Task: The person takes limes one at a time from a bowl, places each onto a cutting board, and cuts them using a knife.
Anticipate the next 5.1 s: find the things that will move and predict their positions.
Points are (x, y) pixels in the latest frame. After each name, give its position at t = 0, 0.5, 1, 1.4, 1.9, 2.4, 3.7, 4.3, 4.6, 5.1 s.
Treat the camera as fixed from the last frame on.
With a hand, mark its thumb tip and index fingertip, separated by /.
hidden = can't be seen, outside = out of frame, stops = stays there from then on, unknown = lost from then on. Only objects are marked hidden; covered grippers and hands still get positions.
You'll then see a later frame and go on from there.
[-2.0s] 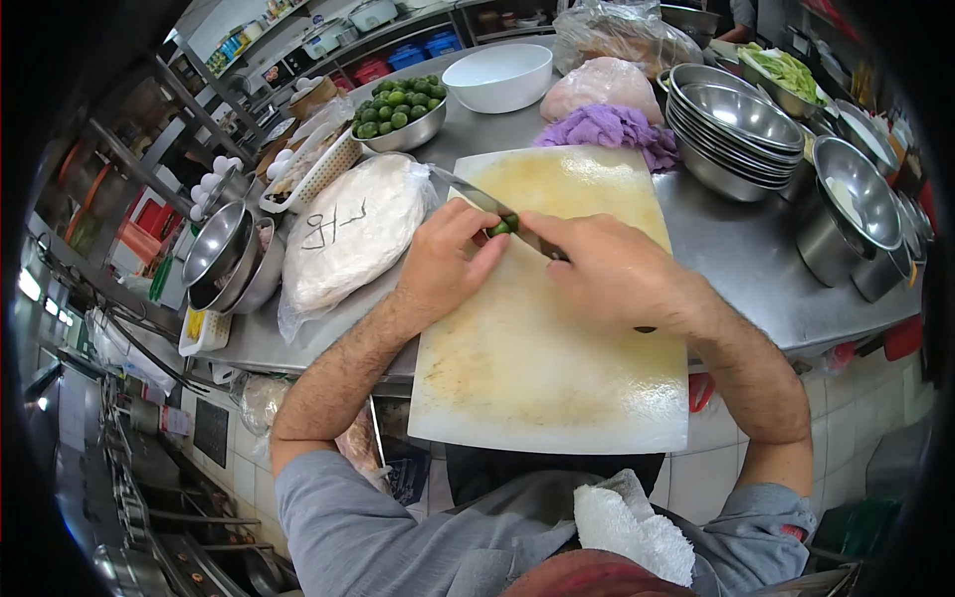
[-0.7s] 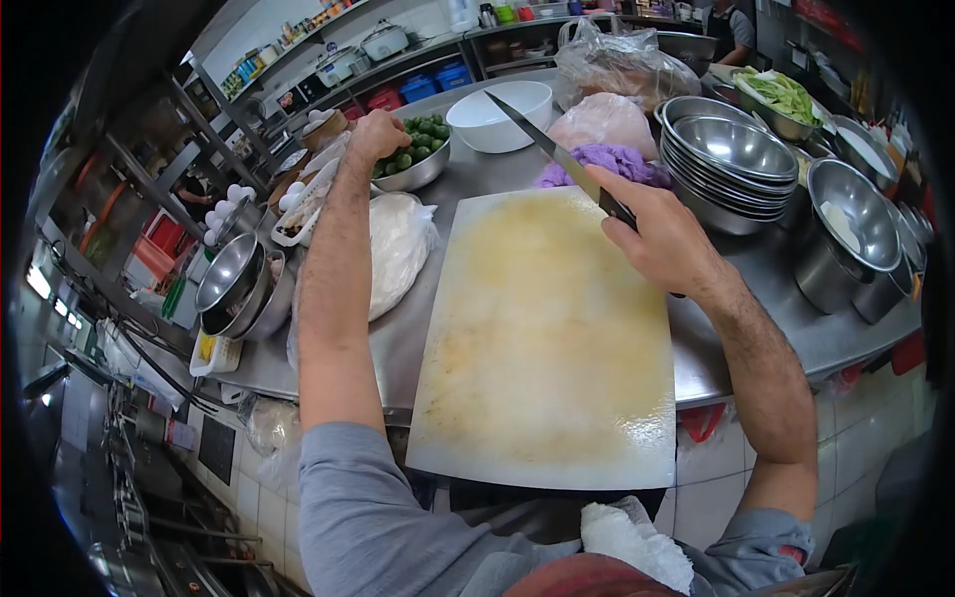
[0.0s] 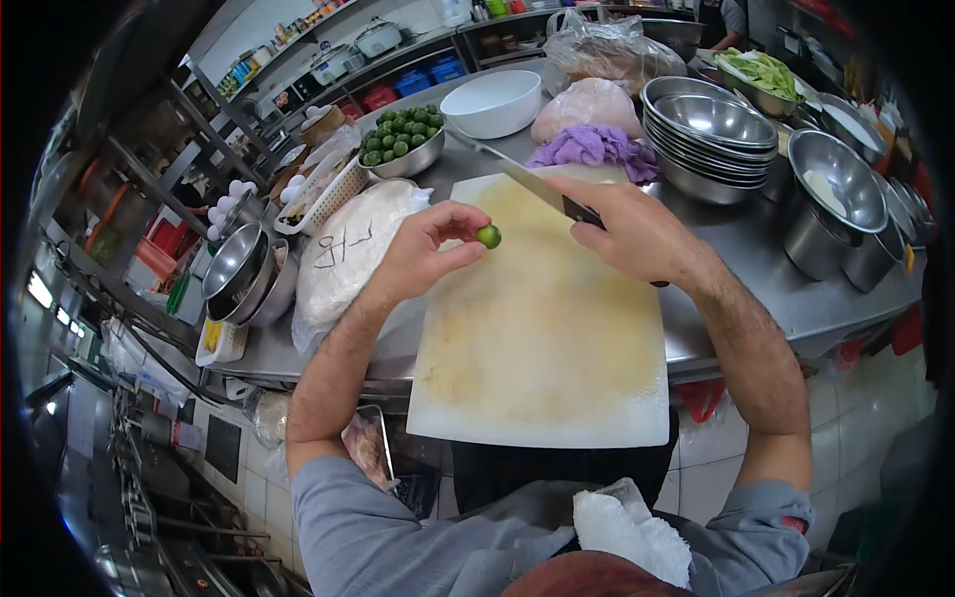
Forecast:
chef's knife with black handle: (549, 196) (551, 274) (557, 282) (526, 259) (508, 251) (495, 238) (575, 145) (568, 154) (571, 153) (543, 188)
left hand: (479, 249)/(485, 225) (489, 250)/(489, 232) (486, 251)/(486, 233) (483, 250)/(483, 233) (483, 251)/(484, 234) (483, 251)/(484, 233) (456, 88)/(458, 76) (420, 117)/(417, 106) (418, 108)/(413, 99) (483, 260)/(487, 239)
right hand: (581, 227)/(554, 176) (595, 322)/(571, 267) (607, 335)/(577, 277) (574, 306)/(543, 253) (544, 280)/(519, 237) (528, 266)/(504, 232) (600, 178)/(586, 135) (597, 182)/(575, 141) (598, 182)/(578, 139) (577, 215)/(549, 170)

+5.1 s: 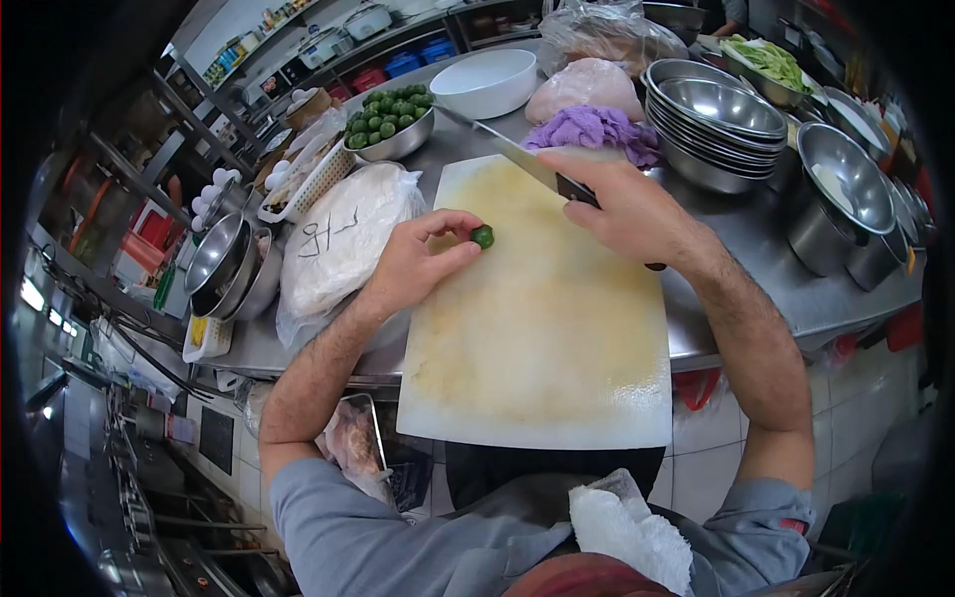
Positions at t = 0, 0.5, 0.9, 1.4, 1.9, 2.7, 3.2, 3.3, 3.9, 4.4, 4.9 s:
chef's knife with black handle: (540, 172) (557, 262) (570, 288) (550, 276) (511, 243) (498, 235) (571, 127) (579, 117) (558, 137) (559, 133) (548, 171)
small green lime: (482, 236) (482, 234) (485, 229) (484, 230) (482, 233) (479, 235) (467, 127) (462, 86) hidden hidden hidden
small green lime: hidden hidden hidden hidden hidden hidden hidden hidden hidden (403, 115) (492, 233)
left hand: (475, 248)/(479, 225) (479, 242)/(474, 223) (484, 242)/(477, 223) (484, 241)/(478, 224) (484, 241)/(479, 222) (482, 241)/(481, 223) (470, 132)/(461, 112) (471, 87)/(462, 71) (378, 137)/(384, 111) (404, 130)/(403, 111) (487, 251)/(497, 221)
right hand: (577, 201)/(547, 152) (609, 323)/(584, 262) (633, 357)/(596, 285) (606, 341)/(570, 272) (562, 290)/(530, 235) (531, 262)/(502, 219) (604, 163)/(583, 111) (610, 156)/(589, 103) (594, 171)/(569, 124) (597, 171)/(573, 119) (583, 201)/(549, 151)

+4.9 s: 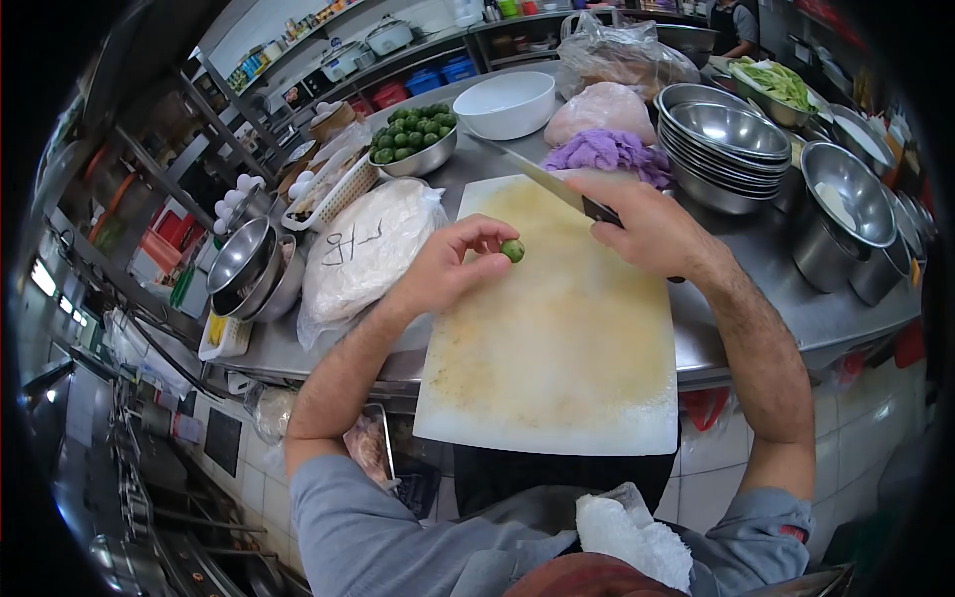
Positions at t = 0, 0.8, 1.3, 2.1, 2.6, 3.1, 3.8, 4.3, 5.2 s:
chef's knife with black handle: (566, 193) (575, 284) (564, 274) (532, 253) (541, 215) (583, 167) (562, 185) (565, 188) (564, 266)
small green lime: (512, 249) (512, 248) (514, 246) (514, 247) (515, 245) (494, 100) hidden hidden hidden
left hand: (507, 266)/(517, 238) (513, 257)/(509, 240) (513, 254)/(512, 236) (512, 253)/(511, 237) (514, 253)/(511, 236) (501, 97)/(492, 84) (387, 143)/(383, 130) (416, 134)/(420, 121) (500, 252)/(497, 232)
right hand: (598, 221)/(566, 174) (629, 348)/(603, 285) (610, 334)/(584, 271) (567, 282)/(544, 239) (574, 247)/(550, 205) (606, 203)/(594, 151) (594, 222)/(573, 168) (599, 227)/(576, 175) (603, 308)/(577, 256)

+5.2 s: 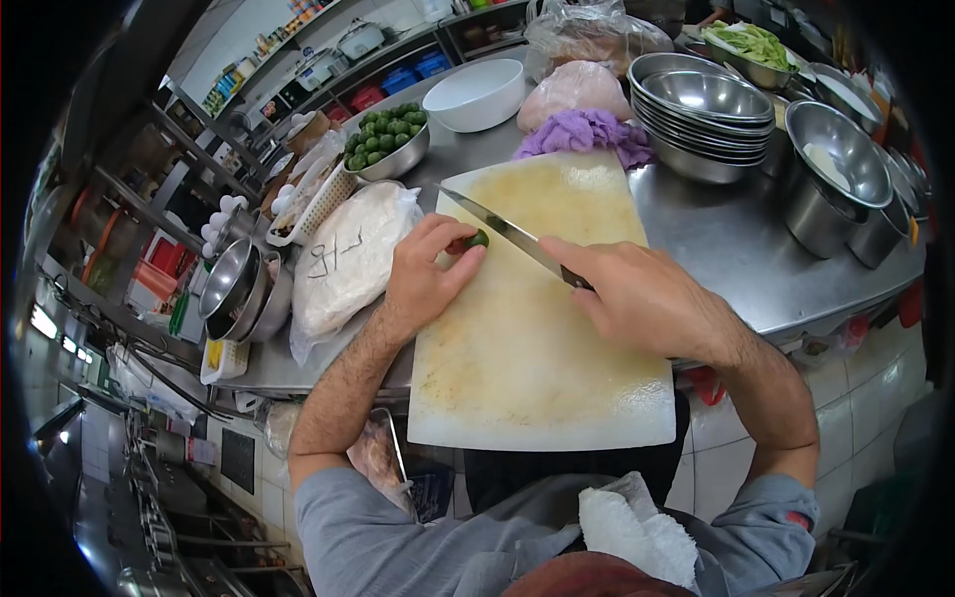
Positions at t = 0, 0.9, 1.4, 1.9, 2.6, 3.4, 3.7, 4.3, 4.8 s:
chef's knife with black handle: (542, 257) (513, 256) (498, 245) (493, 232) (539, 144) (533, 150) (531, 147) (517, 193) (559, 263)
small green lime: (476, 240) (480, 239) (480, 238) (481, 239) (478, 94) hidden hidden hidden hidden
small green lime: hidden hidden hidden hidden hidden hidden (366, 93) (486, 253) (471, 247)
left hand: (477, 248)/(472, 228) (477, 248)/(474, 231) (477, 247)/(473, 230) (478, 246)/(474, 227) (438, 77)/(438, 65) (373, 117)/(370, 106) (361, 90)/(362, 82) (478, 267)/(491, 231) (469, 259)/(471, 231)
right hand: (586, 296)/(555, 245) (553, 283)/(522, 237) (531, 267)/(505, 231) (528, 254)/(502, 223) (562, 175)/(548, 127) (562, 185)/(548, 135) (562, 181)/(542, 132) (556, 219)/(524, 176) (599, 298)/(568, 249)

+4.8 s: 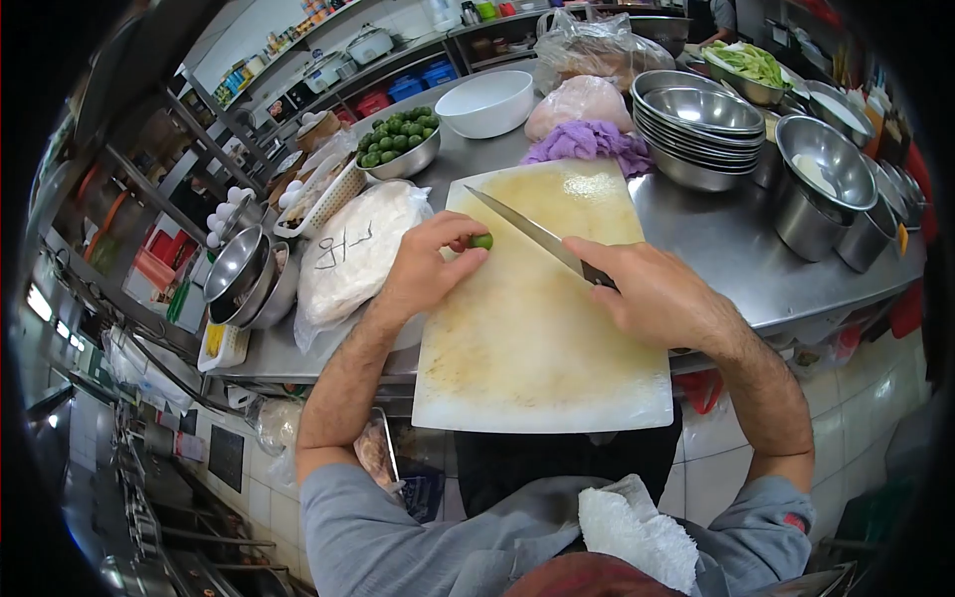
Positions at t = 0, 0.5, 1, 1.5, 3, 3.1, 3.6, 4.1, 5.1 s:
chef's knife with black handle: (564, 255) (567, 263) (566, 272) (535, 248) (510, 206) (528, 173) (547, 144) (528, 159) (555, 249)
small green lime: (480, 242) (496, 235) (497, 234) (497, 234) (496, 234) (496, 223) hidden hidden hidden
small green lime: hidden hidden hidden hidden hidden hidden hidden (369, 160) (500, 227)
left hand: (478, 252)/(480, 226) (494, 244)/(490, 225) (495, 243)/(493, 226) (495, 242)/(492, 226) (499, 245)/(496, 223) (498, 234)/(496, 213) (476, 84)/(464, 71) (368, 170)/(375, 146) (502, 236)/(494, 219)
right hand: (601, 287)/(573, 242) (612, 314)/(583, 262) (631, 336)/(593, 270) (584, 299)/(554, 244) (539, 235)/(518, 213) (556, 204)/(527, 167) (572, 179)/(559, 131) (557, 195)/(538, 143) (590, 281)/(564, 237)

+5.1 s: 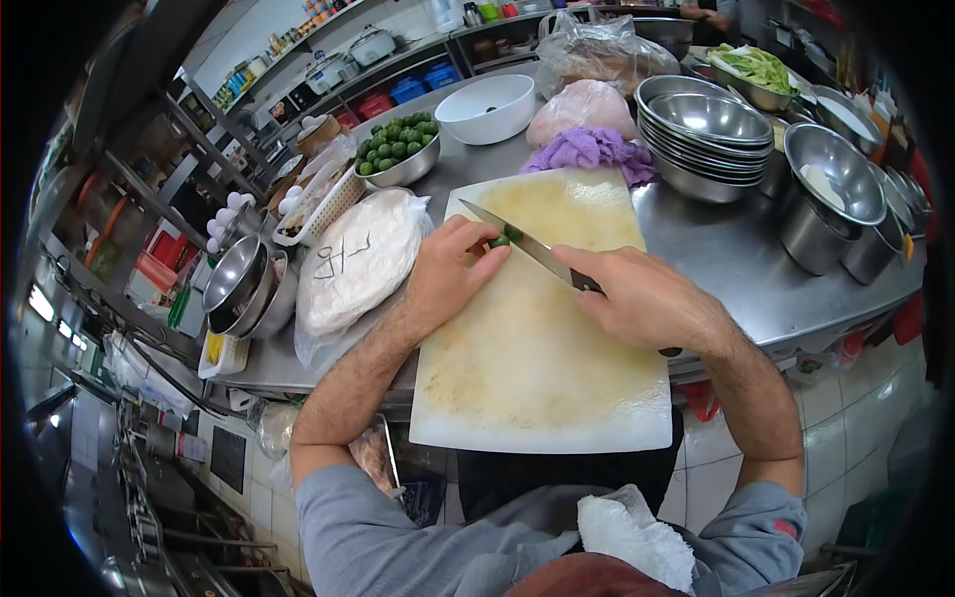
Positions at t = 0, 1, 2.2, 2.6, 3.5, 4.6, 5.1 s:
chef's knife with black handle: (555, 266) (532, 256) (506, 239) (556, 165) (553, 168) (539, 207) (539, 212)
small green lime: (500, 240) (497, 242) (498, 243) (477, 157) hidden hidden hidden
left hand: (502, 250)/(493, 232) (496, 249)/(494, 232) (495, 250)/(498, 230) (481, 164)/(474, 146) (400, 119)/(385, 112) (494, 262)/(495, 236) (488, 270)/(498, 241)
right hand: (590, 300)/(565, 252) (569, 292)/(544, 243) (536, 262)/(511, 226) (579, 198)/(567, 151) (579, 202)/(561, 153) (572, 239)/(548, 194) (572, 244)/(550, 199)

